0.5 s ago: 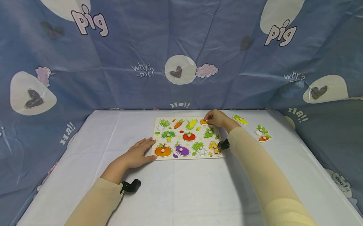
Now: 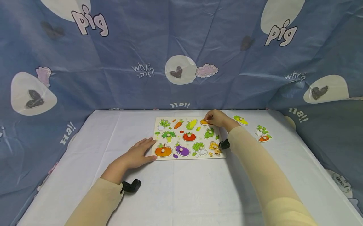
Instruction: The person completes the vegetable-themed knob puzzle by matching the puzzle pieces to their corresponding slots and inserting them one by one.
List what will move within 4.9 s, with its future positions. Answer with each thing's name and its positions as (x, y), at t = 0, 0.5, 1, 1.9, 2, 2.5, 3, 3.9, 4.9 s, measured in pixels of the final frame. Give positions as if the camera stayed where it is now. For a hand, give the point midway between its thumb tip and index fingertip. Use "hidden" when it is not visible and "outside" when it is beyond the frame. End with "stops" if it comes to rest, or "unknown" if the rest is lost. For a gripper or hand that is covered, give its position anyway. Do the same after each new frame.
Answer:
right hand: (202, 122) (202, 122) (203, 122) (220, 123) (223, 122) (234, 120) (237, 119) (235, 119) (232, 120)

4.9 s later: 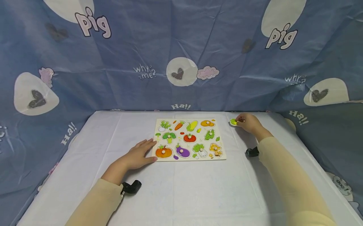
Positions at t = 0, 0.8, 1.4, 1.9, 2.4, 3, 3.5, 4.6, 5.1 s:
yellow corn puzzle piece: (236, 122) (225, 123) (209, 125) (197, 126) (192, 128) stops
right hand: (233, 122) (222, 123) (207, 124) (197, 126) (191, 129) (187, 129) stops

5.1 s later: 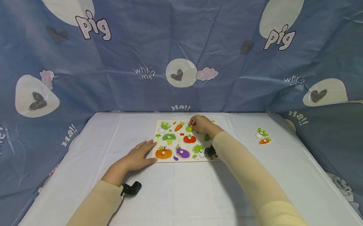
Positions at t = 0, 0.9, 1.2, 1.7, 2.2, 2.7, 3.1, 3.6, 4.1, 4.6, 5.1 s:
right hand: (187, 127) (201, 126) (209, 127) (223, 131) (240, 135) (254, 138) (259, 138) (261, 139) (259, 141) stops

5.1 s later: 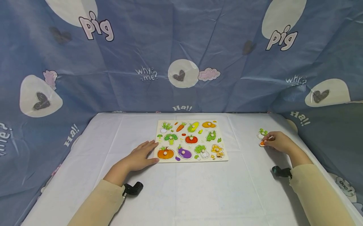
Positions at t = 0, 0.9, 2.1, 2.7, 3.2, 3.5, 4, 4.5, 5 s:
orange carrot puzzle piece: (265, 143) (257, 139) (225, 127) (206, 122) (189, 122) (184, 122) (180, 126) stops
right hand: (260, 143) (250, 140) (220, 127) (201, 122) (184, 122) (179, 122) (175, 126) stops

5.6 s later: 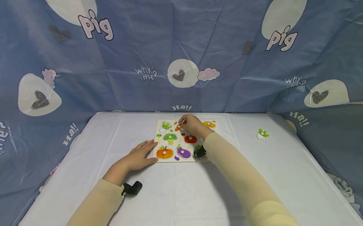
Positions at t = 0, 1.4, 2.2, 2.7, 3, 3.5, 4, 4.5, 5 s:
white radish puzzle piece with green leaves: (263, 134) (263, 134) (263, 134) (263, 134) (263, 134) (261, 134) (262, 134) (259, 134) (255, 131)
right hand: (176, 126) (227, 122) (253, 125) (258, 128) (257, 131) (256, 133) (257, 134) (255, 133) (249, 130)

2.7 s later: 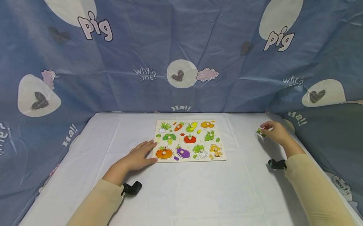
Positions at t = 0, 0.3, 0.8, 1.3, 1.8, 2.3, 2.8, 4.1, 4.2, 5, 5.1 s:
white radish puzzle piece with green leaves: (261, 133) (261, 133) (260, 134) (260, 134) (258, 134) (253, 131) (245, 129) (207, 128) (204, 128) (180, 124) (177, 124)
right hand: (256, 128) (256, 131) (255, 133) (255, 133) (253, 133) (248, 130) (238, 129) (202, 128) (199, 128) (175, 124) (171, 123)

